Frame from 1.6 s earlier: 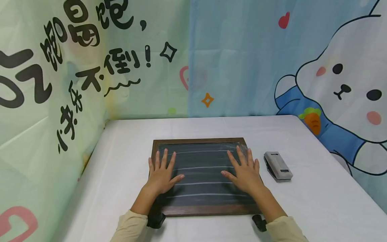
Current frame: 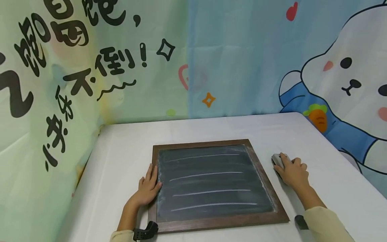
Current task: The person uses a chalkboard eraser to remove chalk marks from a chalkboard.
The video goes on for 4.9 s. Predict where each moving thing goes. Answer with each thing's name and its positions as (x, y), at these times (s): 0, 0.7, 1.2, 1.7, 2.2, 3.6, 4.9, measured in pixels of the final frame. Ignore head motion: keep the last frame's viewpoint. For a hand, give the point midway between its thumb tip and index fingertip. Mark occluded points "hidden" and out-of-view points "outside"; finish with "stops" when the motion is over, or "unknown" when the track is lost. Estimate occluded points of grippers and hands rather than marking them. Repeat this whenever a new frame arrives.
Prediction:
gray chalkboard eraser: (282, 166) (252, 146) (239, 152) (221, 151) (179, 153) (201, 152) (243, 152)
right hand: (285, 156) (259, 140) (247, 144) (228, 144) (188, 148) (209, 147) (250, 146)

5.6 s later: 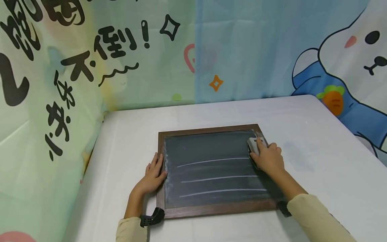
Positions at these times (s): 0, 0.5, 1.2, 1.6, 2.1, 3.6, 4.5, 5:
gray chalkboard eraser: (258, 149) (257, 149) (240, 150) (227, 152) (212, 153) (175, 160) (218, 154) (246, 152)
right hand: (263, 143) (261, 142) (245, 143) (233, 145) (219, 148) (185, 156) (224, 149) (251, 147)

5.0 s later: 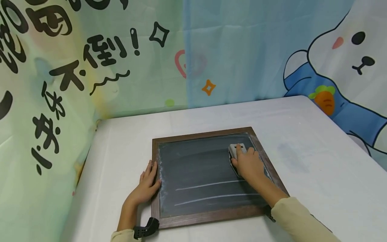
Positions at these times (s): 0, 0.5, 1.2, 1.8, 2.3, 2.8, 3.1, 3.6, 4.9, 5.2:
gray chalkboard eraser: (239, 155) (254, 155) (257, 157) (260, 164) (253, 165) (203, 168) (180, 171) (167, 173) (222, 168) (246, 166)
right hand: (244, 149) (258, 149) (259, 151) (263, 158) (255, 158) (212, 163) (190, 167) (177, 169) (228, 162) (250, 160)

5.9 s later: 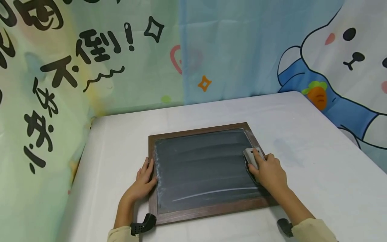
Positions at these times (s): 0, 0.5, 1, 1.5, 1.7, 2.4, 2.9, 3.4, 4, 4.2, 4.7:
gray chalkboard eraser: (256, 161) (260, 166) (260, 169) (235, 173) (212, 176) (165, 182) (167, 182) (192, 179) (237, 173) (250, 172) (261, 172)
right hand: (260, 155) (263, 159) (263, 163) (239, 166) (219, 170) (175, 177) (177, 178) (200, 174) (241, 167) (252, 166) (263, 165)

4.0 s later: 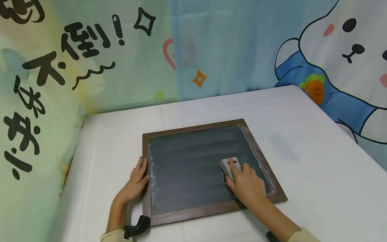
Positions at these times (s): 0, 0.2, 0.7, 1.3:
gray chalkboard eraser: (233, 171) (246, 170) (258, 169) (280, 150)
right hand: (237, 165) (249, 163) (260, 163) (282, 141)

